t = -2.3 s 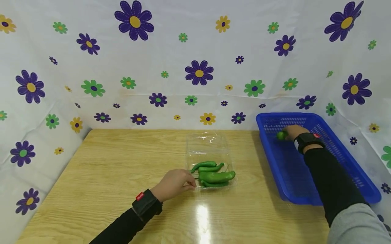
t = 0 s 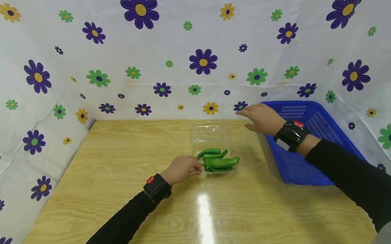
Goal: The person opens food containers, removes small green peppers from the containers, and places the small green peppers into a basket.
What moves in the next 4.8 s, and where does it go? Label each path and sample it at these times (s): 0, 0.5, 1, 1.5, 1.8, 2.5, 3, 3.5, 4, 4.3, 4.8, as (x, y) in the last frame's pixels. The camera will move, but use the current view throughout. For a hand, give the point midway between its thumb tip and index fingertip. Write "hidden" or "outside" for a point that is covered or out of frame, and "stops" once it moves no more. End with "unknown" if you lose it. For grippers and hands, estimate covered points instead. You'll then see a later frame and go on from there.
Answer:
slender green pepper: (209, 152) (209, 152) (205, 153) (205, 155) (205, 155) (206, 149) (216, 133) (244, 111) (273, 106) (287, 111) (286, 127)
right hand: (233, 120) (201, 148) (201, 151) (202, 151) (202, 151) (203, 149) (212, 134) (237, 113) (265, 109) (278, 113) (280, 128)

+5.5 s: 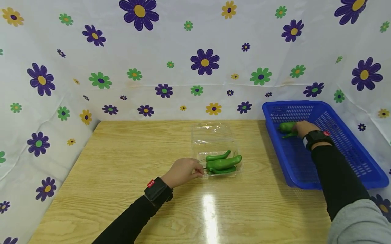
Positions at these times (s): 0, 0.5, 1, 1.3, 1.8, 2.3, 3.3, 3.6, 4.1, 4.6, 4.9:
right hand: (282, 133) (280, 134) (284, 136) (283, 138) (282, 138) (286, 136) (238, 130) (216, 146) (214, 167) (221, 170) (219, 169)

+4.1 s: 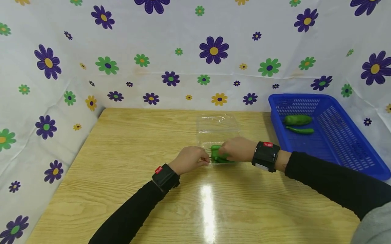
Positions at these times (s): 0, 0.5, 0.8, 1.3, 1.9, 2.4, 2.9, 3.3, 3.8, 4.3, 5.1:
slender green pepper: (222, 160) (224, 160) (224, 160) (224, 160) (224, 161) (222, 157) (226, 146) (240, 131) (271, 116) (300, 112) (301, 126)
right hand: (218, 156) (225, 159) (223, 158) (223, 159) (222, 160) (219, 157) (219, 146) (232, 132) (260, 117) (285, 113) (289, 127)

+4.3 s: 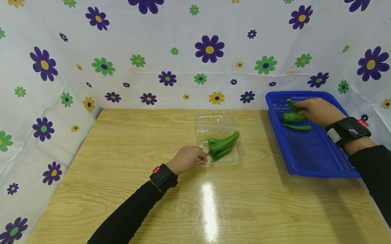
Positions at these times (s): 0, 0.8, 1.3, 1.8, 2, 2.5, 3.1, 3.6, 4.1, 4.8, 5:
slender green pepper: (296, 109) (298, 123) (296, 128) (295, 132) (295, 132) (295, 132) (299, 133) stops
left hand: (199, 161) (199, 161) (199, 162) (200, 162) (199, 162) (199, 162) (200, 161) (200, 158) (195, 134) (198, 131) (198, 132)
right hand: (282, 111) (287, 125) unknown

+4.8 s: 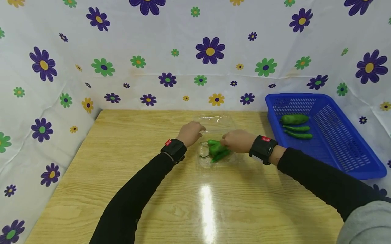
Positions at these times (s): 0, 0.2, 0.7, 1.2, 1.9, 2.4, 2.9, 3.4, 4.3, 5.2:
slender green pepper: (222, 155) (220, 156) (219, 158) (217, 159) (220, 161) (221, 161) (219, 160) (220, 147) (282, 111) (297, 127)
right hand: (218, 147) (219, 152) (220, 155) (217, 156) (217, 159) (218, 159) (218, 159) (217, 148) (274, 113) (290, 130)

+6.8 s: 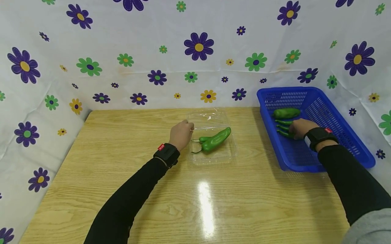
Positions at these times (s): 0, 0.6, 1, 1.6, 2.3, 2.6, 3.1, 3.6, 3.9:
right hand: (281, 136) (284, 132) (285, 123) (239, 123) (202, 137) (203, 137) (203, 142) stops

